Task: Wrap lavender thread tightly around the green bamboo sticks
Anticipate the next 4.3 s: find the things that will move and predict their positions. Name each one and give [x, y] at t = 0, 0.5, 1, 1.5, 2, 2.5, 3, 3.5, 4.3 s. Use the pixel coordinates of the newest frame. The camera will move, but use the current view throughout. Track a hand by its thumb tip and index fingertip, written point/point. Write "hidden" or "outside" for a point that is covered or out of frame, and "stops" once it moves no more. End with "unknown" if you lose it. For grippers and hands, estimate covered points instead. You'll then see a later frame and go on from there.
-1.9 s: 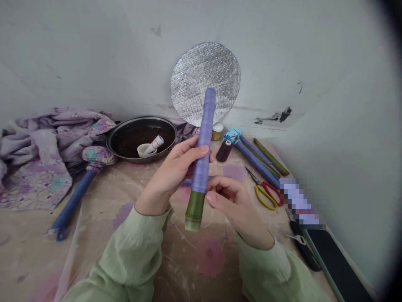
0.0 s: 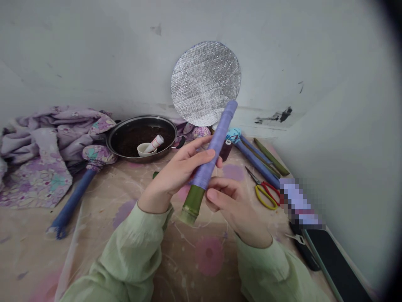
bamboo stick wrapped in lavender thread: [209, 161] [209, 161] [213, 160] [207, 154] [209, 157] [212, 159] [208, 159] [216, 158] [208, 153]
left hand: [221, 150]/[222, 138] [220, 147]/[226, 148] [221, 148]/[230, 144] [220, 153]/[218, 160] [217, 149]/[226, 152] [226, 161]/[224, 158] [222, 159]/[219, 166] [221, 153]/[235, 152] [218, 149]/[220, 152]
right hand: [203, 189]/[199, 195] [206, 190]/[197, 198] [208, 190]/[200, 204] [190, 186]/[195, 194] [197, 193]/[192, 199] [194, 187]/[202, 198] [199, 191]/[194, 194] [197, 197]/[191, 207] [198, 190]/[194, 197]

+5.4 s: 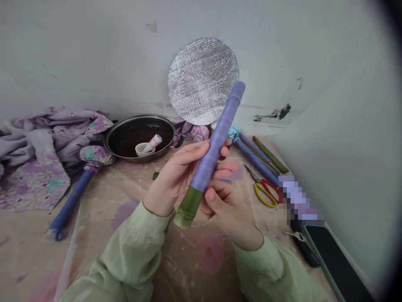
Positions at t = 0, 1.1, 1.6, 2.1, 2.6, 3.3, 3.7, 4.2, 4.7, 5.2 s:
bamboo stick wrapped in lavender thread: [212, 154] [216, 150] [215, 144] [220, 151] [221, 156] [220, 147] [215, 138] [210, 130] [201, 133] [186, 139]
left hand: [214, 144]/[226, 142] [220, 196]/[234, 148] [222, 196]/[236, 155] [224, 175]/[242, 160] [226, 187]/[242, 162] [222, 191]/[233, 167] [222, 174]/[216, 117] [211, 148]/[225, 144] [213, 147]/[221, 143] [201, 146]/[204, 141]
right hand: [207, 190]/[200, 202] [218, 182]/[208, 193] [220, 193]/[205, 195] [222, 196]/[211, 204] [222, 192]/[211, 204] [218, 195]/[208, 201] [207, 190]/[204, 193] [203, 190]/[207, 199] [200, 191]/[204, 195] [189, 190]/[195, 196]

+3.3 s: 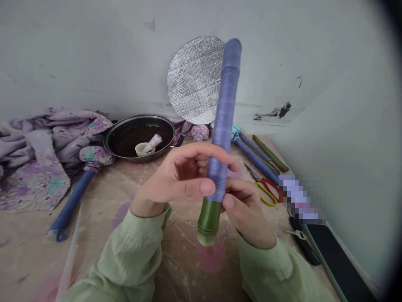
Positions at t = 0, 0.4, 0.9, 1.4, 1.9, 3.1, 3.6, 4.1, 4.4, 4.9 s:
bamboo stick wrapped in lavender thread: [220, 146] [215, 137] [210, 129] [201, 132] [186, 138] [177, 136] [183, 137] [181, 135] [190, 134] [202, 138]
left hand: [223, 190]/[233, 165] [223, 173]/[216, 116] [211, 147]/[225, 143] [213, 146]/[221, 142] [201, 146]/[204, 140] [188, 143]/[203, 137] [196, 147]/[216, 143] [186, 145]/[217, 134] [194, 150]/[227, 139] [214, 142]/[235, 155]
right hand: [218, 195]/[208, 201] [208, 189]/[204, 193] [203, 190]/[208, 199] [200, 190]/[205, 195] [190, 189]/[195, 195] [191, 186]/[199, 187] [198, 184]/[206, 188] [190, 188]/[194, 190] [184, 190]/[187, 200] [187, 188]/[197, 203]

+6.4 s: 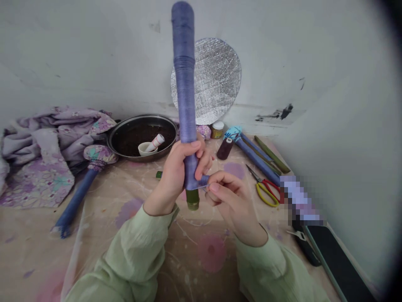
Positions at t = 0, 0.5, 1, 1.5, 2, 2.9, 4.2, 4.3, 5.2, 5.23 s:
bamboo stick wrapped in lavender thread: [188, 124] [186, 134] [185, 134] [182, 133] [195, 137] [196, 135] [192, 139] [192, 139] [186, 147] [186, 147]
left hand: [204, 140]/[199, 158] [198, 131]/[190, 156] [194, 128]/[189, 159] [189, 133]/[199, 156] [202, 136]/[215, 143] [209, 149]/[205, 135] [196, 141]/[207, 129] [196, 142]/[208, 128] [196, 135]/[206, 121] [196, 135]/[205, 122]
right hand: [207, 183]/[209, 191] [202, 186]/[204, 192] [199, 182]/[202, 194] [198, 186]/[194, 200] [195, 184]/[196, 201] [201, 185]/[202, 189] [195, 182]/[199, 187] [194, 183]/[199, 188] [194, 189]/[199, 195] [194, 188]/[200, 195]

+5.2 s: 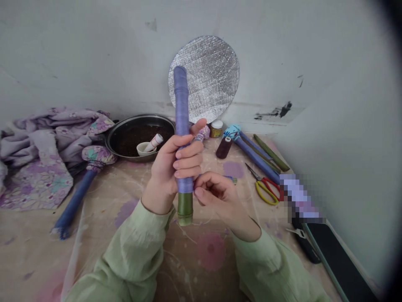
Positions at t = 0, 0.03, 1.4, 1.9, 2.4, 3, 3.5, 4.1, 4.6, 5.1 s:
bamboo stick wrapped in lavender thread: [183, 147] [183, 147] [199, 154] [204, 140] [204, 139] [209, 149] [207, 142] [205, 148] [206, 149] [210, 140]
left hand: [193, 135]/[202, 120] [193, 135]/[201, 121] [201, 129]/[215, 128] [218, 201]/[234, 149] [218, 195]/[232, 160] [223, 167]/[226, 164] [213, 163]/[216, 163] [210, 161]/[211, 162] [209, 161]/[207, 159] [211, 161]/[205, 159]
right hand: [191, 189]/[197, 195] [191, 188]/[197, 194] [198, 201]/[192, 215] [221, 190]/[209, 203] [220, 189]/[209, 203] [213, 192]/[218, 208] [212, 190]/[219, 201] [212, 186]/[216, 198] [212, 189]/[213, 200] [214, 196]/[190, 215]

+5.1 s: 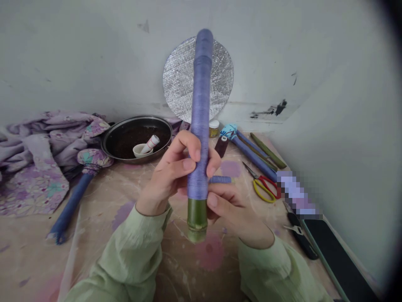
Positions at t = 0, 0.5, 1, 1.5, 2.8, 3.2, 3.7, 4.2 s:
bamboo stick wrapped in lavender thread: [200, 140] [204, 138] [196, 132] [195, 133] [196, 151] [204, 136] [197, 142] [196, 141]
left hand: [201, 161]/[196, 159] [211, 152]/[196, 115] [203, 150]/[197, 110] [204, 151]/[195, 111] [202, 139]/[206, 132] [213, 149]/[211, 132] [204, 143]/[211, 131] [202, 140]/[213, 131]
right hand: [204, 195]/[182, 215] [192, 186]/[203, 194] [194, 188]/[200, 195] [195, 184]/[201, 191] [196, 188]/[193, 204] [189, 190]/[198, 189] [198, 189]/[207, 198] [198, 188]/[205, 198]

